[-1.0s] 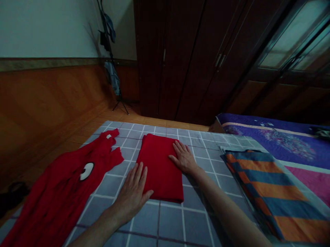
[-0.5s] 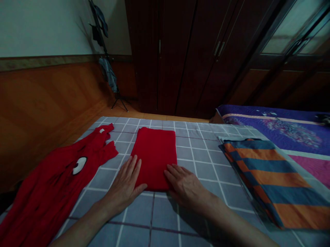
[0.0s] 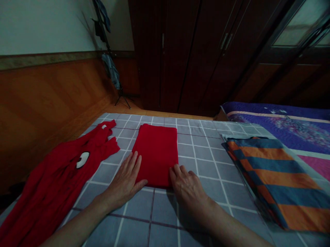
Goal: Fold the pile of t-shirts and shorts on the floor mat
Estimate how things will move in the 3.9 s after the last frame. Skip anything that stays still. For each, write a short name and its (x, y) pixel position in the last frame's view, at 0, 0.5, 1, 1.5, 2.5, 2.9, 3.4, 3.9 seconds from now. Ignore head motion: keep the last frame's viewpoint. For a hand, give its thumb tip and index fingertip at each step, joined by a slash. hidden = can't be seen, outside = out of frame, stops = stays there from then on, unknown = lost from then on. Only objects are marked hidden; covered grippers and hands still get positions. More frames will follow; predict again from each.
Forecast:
right hand: (178, 182)/(171, 176) (170, 194)/(170, 193) (169, 188)/(169, 190) stops

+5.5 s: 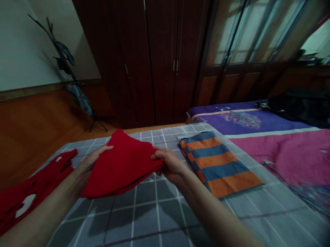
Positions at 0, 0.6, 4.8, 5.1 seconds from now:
plain red folded garment: (124, 165) (215, 160) (173, 166) (173, 166)
red t-shirt with cartoon eyes: (18, 202) (18, 202) (50, 225) (51, 213)
left hand: (115, 149)/(117, 147) (201, 155)/(196, 148) outside outside
right hand: (152, 158)/(148, 152) (247, 169)/(235, 158) (147, 167)/(139, 155) (137, 173)/(127, 160)

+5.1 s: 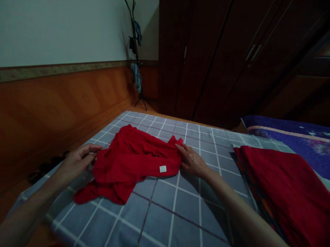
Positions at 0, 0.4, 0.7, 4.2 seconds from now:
red t-shirt with cartoon eyes: (133, 161) (137, 156) (152, 161) (182, 152)
left hand: (99, 150)/(102, 150) (129, 176)/(133, 159) (130, 136)/(130, 137) (119, 150)/(123, 152)
right hand: (182, 161)/(176, 145) (179, 151)/(179, 153) (213, 142)/(213, 143) (270, 217)/(249, 201)

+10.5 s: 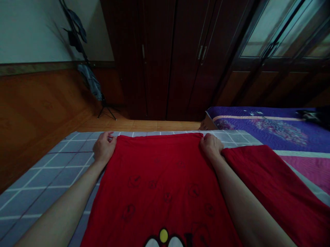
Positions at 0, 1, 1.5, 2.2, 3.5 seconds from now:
red t-shirt with cartoon eyes: (162, 198) (163, 204) (163, 204) (160, 209) (159, 208)
left hand: (117, 137)/(115, 133) (143, 156)/(143, 142) (109, 191)/(111, 173) outside outside/(73, 243)
right hand: (203, 137)/(205, 138) (174, 148)/(177, 138) (194, 169)/(195, 154) (229, 209)/(223, 192) (237, 208)/(237, 203)

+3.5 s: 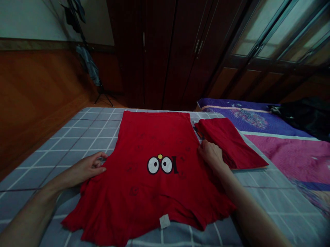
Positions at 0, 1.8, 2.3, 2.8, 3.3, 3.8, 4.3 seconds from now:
right hand: (202, 147)/(203, 147) (246, 221)/(234, 203) (258, 213)/(244, 205) (229, 196)/(235, 204) (240, 198)/(239, 192) (202, 203)/(191, 189) (221, 213)/(216, 194)

